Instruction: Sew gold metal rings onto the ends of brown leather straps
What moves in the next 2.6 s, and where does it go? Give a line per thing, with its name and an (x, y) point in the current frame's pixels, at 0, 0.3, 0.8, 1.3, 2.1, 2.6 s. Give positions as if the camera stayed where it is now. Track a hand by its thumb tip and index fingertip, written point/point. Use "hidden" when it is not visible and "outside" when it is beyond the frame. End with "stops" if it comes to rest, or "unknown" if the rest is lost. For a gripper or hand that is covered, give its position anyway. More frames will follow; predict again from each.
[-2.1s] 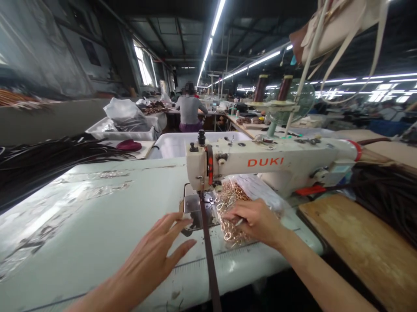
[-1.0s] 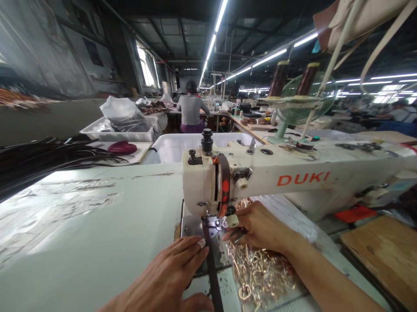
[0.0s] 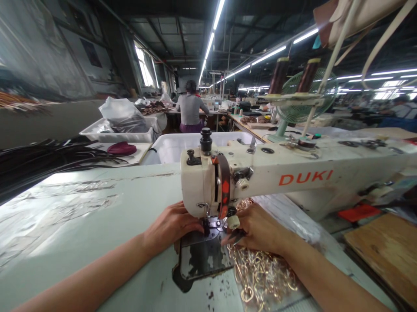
brown leather strap with gold clasps: (206, 229) (205, 227) (204, 224) (201, 224) (165, 201) hidden
metal thread snips: (235, 237) (234, 238) (232, 239) (232, 241) (231, 244) (230, 245)
left hand: (202, 227)/(204, 229) (205, 226)/(205, 226) (203, 225)/(204, 225) (200, 224)/(204, 222) (180, 240)/(203, 225) unknown
right hand: (224, 246)/(231, 237) (223, 247)/(231, 236) (222, 249)/(233, 237) (220, 249)/(232, 237) (222, 254)/(232, 241) (222, 253)/(231, 240)

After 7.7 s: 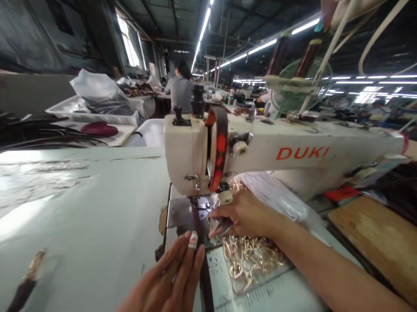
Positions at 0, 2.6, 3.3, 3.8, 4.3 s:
brown leather strap with gold clasps: (203, 251) (199, 237) (198, 236) (196, 214) hidden
left hand: (192, 280)/(214, 252) (192, 274)/(202, 255) (193, 251)/(206, 251) (192, 220)/(198, 223) unknown

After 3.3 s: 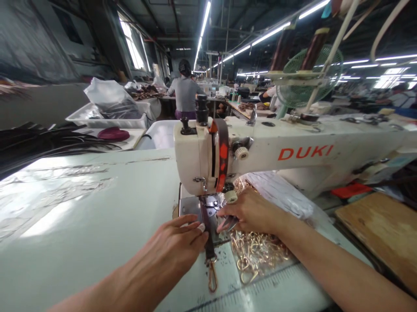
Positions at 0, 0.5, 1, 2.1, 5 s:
brown leather strap with gold clasps: (207, 232) (204, 212) hidden outside hidden
metal thread snips: (227, 224) (226, 224) (225, 224) (222, 286) (257, 305)
left hand: (203, 245)/(215, 246) (201, 218)/(207, 220) unknown
right hand: (221, 229)/(221, 220) (220, 228)/(222, 220) (220, 229)/(224, 219) (204, 309)/(209, 284) outside

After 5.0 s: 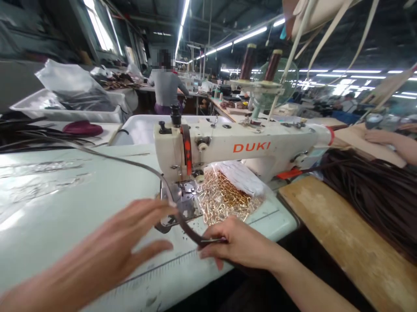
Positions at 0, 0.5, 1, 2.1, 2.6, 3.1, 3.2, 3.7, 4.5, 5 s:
brown leather strap: (160, 176) (111, 174) (87, 185) (94, 187) (77, 193) (70, 192) (70, 191) (64, 190) (67, 189) (69, 187)
metal thread snips: (214, 241) (215, 231) hidden (210, 192) (204, 202) (199, 202) (194, 206) (207, 197) (203, 198) (196, 204)
gold metal ring clasp: hidden hidden hidden (192, 194) (194, 195) (189, 196) (185, 199) (187, 204) stops
left hand: (159, 238)/(164, 213) (156, 227)/(163, 211) (173, 201)/(173, 213) (188, 204)/(176, 220) (179, 204)/(180, 211) (177, 208)/(178, 217) (176, 209)/(178, 218) (181, 212)/(193, 198) (178, 208)/(186, 201) (176, 208)/(185, 204)
right hand: (208, 253)/(217, 259) (207, 244)/(220, 249) (224, 183)/(221, 180) (192, 195)/(191, 198) (195, 201)/(196, 205) (193, 200)/(192, 202) (189, 204)/(188, 207) (189, 201)/(193, 213) (189, 197)/(189, 210) (182, 209)/(183, 213)

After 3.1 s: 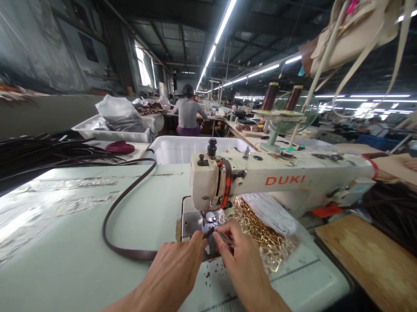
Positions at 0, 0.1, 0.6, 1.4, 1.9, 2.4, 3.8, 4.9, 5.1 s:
brown leather strap: (108, 217) (108, 215) (107, 216) (108, 215) (111, 213) (115, 210) (164, 189) (205, 220) (204, 219)
metal thread snips: (225, 240) (221, 245) (236, 237) (232, 237) (223, 244) (222, 241) (211, 236) hidden hidden
gold metal ring clasp: (214, 231) (210, 234) (214, 243) (213, 241) (211, 243) (211, 239) (206, 241) (205, 233) (204, 234)
left hand: (201, 245)/(201, 256) (200, 246)/(200, 257) (208, 253)/(220, 235) (204, 246)/(212, 238) (202, 246)/(211, 242) (203, 237)/(213, 241) (200, 236)/(204, 234) (201, 225)/(203, 227) (201, 223)/(203, 224)
right hand: (219, 238)/(218, 240) (215, 242)/(214, 245) (218, 239)/(220, 254) (217, 235)/(216, 250) (209, 248)/(209, 253) (215, 242)/(213, 245) (211, 234)/(207, 236) (216, 229)/(209, 230) (221, 230)/(214, 229)

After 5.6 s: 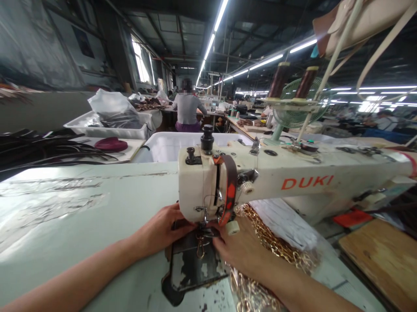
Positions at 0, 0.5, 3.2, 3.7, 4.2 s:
brown leather strap: (186, 224) (196, 233) (164, 188) (167, 189) (161, 219)
left hand: (193, 225)/(200, 220) (194, 228)/(200, 230) (198, 230)/(207, 235) (198, 227)/(203, 234) (194, 273)/(198, 296)
right hand: (216, 234)/(209, 226) (210, 259)/(208, 262) unknown

